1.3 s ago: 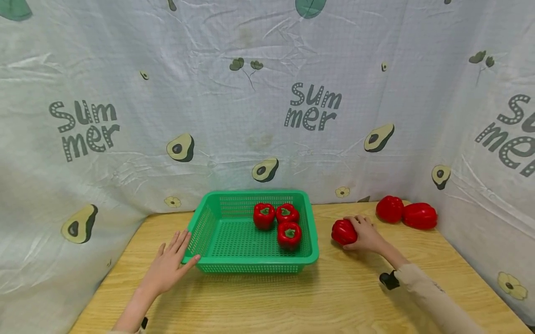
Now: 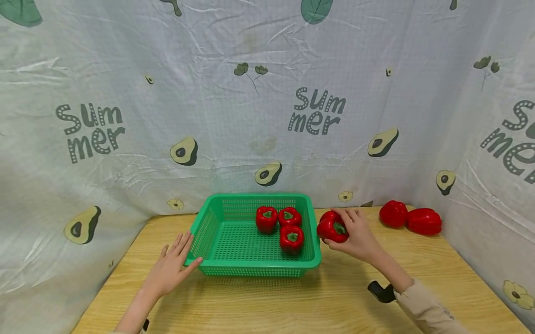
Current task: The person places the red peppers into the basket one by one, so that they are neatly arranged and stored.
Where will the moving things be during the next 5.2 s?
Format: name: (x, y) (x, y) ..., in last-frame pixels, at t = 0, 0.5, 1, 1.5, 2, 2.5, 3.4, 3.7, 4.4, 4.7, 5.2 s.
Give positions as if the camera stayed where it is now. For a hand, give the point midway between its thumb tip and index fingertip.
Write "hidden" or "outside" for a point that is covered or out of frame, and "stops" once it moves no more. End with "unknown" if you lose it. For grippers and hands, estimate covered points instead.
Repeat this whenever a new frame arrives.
red bell pepper: (333, 228) (296, 235) (266, 236) stops
right hand: (325, 226) (290, 226) (257, 229) (257, 234) (257, 238) (261, 238) (259, 236) (264, 231) (301, 245) (330, 242) (374, 233)

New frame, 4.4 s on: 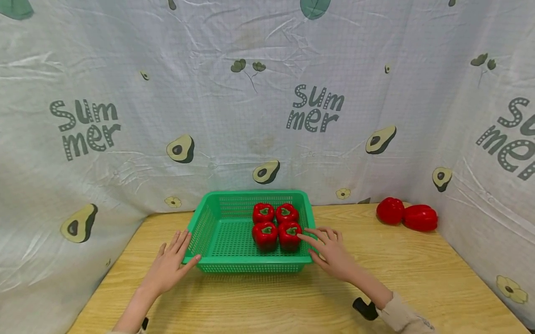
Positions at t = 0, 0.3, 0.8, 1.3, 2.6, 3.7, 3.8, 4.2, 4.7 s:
red bell pepper: (390, 211) (390, 211) (390, 211) (390, 211) (390, 215) (392, 223) (391, 223) (383, 223) (356, 222)
right hand: (299, 243) (327, 239) (371, 229) (387, 212) (381, 216) (381, 220) (381, 222) (372, 223) (351, 222)

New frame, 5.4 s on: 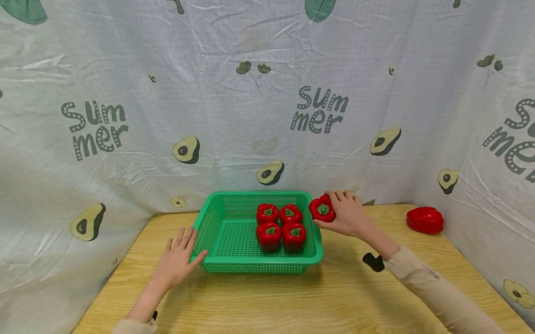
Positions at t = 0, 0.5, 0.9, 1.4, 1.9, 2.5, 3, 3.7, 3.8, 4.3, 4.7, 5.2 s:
red bell pepper: (323, 210) (291, 200) (269, 195) (252, 203) (243, 215) stops
right hand: (316, 208) (284, 198) (262, 191) (243, 195) (233, 212) (233, 221) (238, 216) (255, 205) (265, 206) (313, 219) (340, 225) (375, 225)

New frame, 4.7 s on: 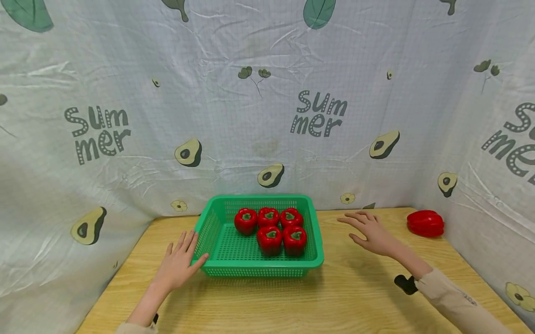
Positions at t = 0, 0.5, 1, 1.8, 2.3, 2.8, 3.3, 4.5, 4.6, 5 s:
red bell pepper: (425, 224) (425, 224) (425, 224) (425, 223) (424, 225) (426, 227) (420, 229) (365, 232) (357, 231) (336, 229)
right hand: (340, 228) (376, 229) (406, 224) (421, 227) (427, 229) (428, 233) (422, 234) (362, 225) (355, 225) (331, 222)

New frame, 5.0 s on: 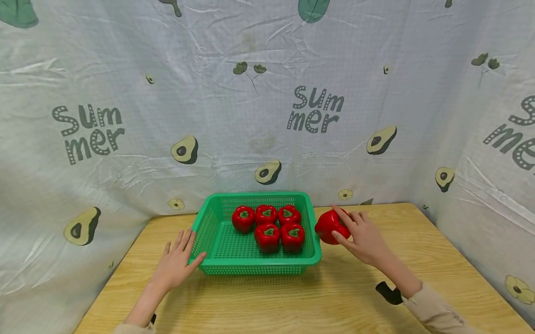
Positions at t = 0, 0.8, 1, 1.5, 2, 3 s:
red bell pepper: (334, 227) (271, 233) (255, 231) (240, 234) (240, 237) (243, 237)
right hand: (329, 220) (263, 227) (245, 229) (227, 232) (226, 235) (230, 232)

